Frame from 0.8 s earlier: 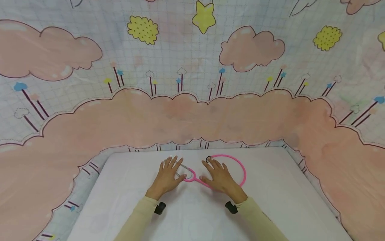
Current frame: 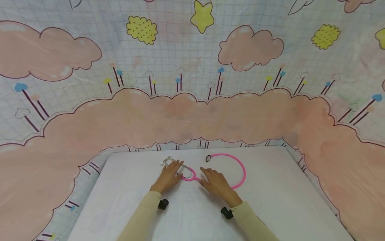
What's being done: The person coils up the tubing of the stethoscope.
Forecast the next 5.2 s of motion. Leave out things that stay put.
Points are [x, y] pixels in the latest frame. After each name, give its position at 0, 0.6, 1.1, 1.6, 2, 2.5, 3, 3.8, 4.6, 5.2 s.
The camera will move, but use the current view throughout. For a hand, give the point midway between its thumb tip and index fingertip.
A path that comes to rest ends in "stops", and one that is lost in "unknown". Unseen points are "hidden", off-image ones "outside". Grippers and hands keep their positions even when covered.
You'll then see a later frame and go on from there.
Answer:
pink stethoscope: [198, 179] [198, 179] [199, 179] [199, 176] [201, 172] [202, 169] [202, 167] [200, 157] [200, 161] [207, 178]
left hand: [179, 168] [177, 170] [177, 171] [176, 175] [178, 179] [177, 177] [178, 176] [175, 170] [178, 172] [186, 183]
right hand: [196, 175] [197, 179] [200, 181] [202, 178] [203, 172] [204, 169] [207, 168] [213, 166] [215, 168] [215, 165]

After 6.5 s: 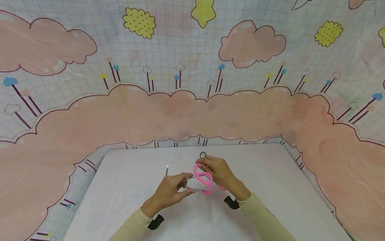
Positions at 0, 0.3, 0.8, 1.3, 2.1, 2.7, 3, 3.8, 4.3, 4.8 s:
pink stethoscope: [205, 178] [202, 176] [200, 173] [194, 162] [180, 152] [169, 149] [172, 149] [183, 159] [189, 163] [196, 168]
left hand: [190, 184] [189, 181] [188, 175] [181, 166] [167, 156] [155, 149] [158, 151] [172, 157] [179, 164] [186, 169]
right hand: [193, 166] [194, 168] [195, 171] [195, 171] [195, 176] [199, 180] [199, 182] [197, 183] [199, 176] [199, 172]

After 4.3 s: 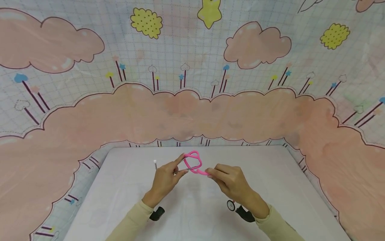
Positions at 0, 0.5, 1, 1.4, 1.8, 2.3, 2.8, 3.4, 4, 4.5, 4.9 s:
pink stethoscope: [192, 163] [199, 168] [207, 179] [210, 183] [210, 185] [207, 178] [206, 176] [199, 169] [192, 161] [188, 157] [187, 157]
left hand: [182, 163] [189, 168] [197, 179] [201, 185] [201, 187] [197, 180] [195, 177] [189, 171] [181, 163] [177, 159] [177, 159]
right hand: [203, 175] [202, 171] [204, 163] [203, 160] [202, 161] [204, 165] [199, 169] [202, 172] [202, 174] [202, 179] [200, 185]

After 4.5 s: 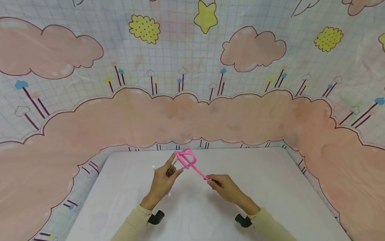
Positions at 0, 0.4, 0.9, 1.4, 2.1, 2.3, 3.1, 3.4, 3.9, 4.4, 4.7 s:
pink stethoscope: [186, 159] [186, 160] [187, 160] [189, 162] [194, 166] [197, 169] [203, 180] [203, 184] [203, 185] [204, 188] [205, 189]
left hand: [176, 162] [176, 162] [177, 162] [179, 163] [184, 167] [186, 169] [194, 180] [193, 183] [193, 186] [195, 189] [195, 189]
right hand: [201, 181] [199, 187] [199, 189] [206, 184] [205, 177] [205, 175] [203, 175] [203, 173] [197, 175] stops

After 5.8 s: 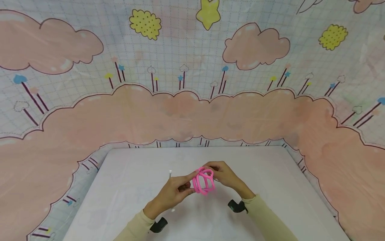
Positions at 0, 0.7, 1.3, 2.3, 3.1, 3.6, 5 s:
pink stethoscope: [203, 181] [196, 171] [194, 169] [192, 166] [194, 167] [197, 167] [202, 172]
left hand: [194, 182] [187, 173] [184, 171] [183, 169] [185, 168] [188, 169] [193, 175]
right hand: [199, 171] [199, 171] [198, 176] [200, 179] [199, 176] [198, 172] [199, 168]

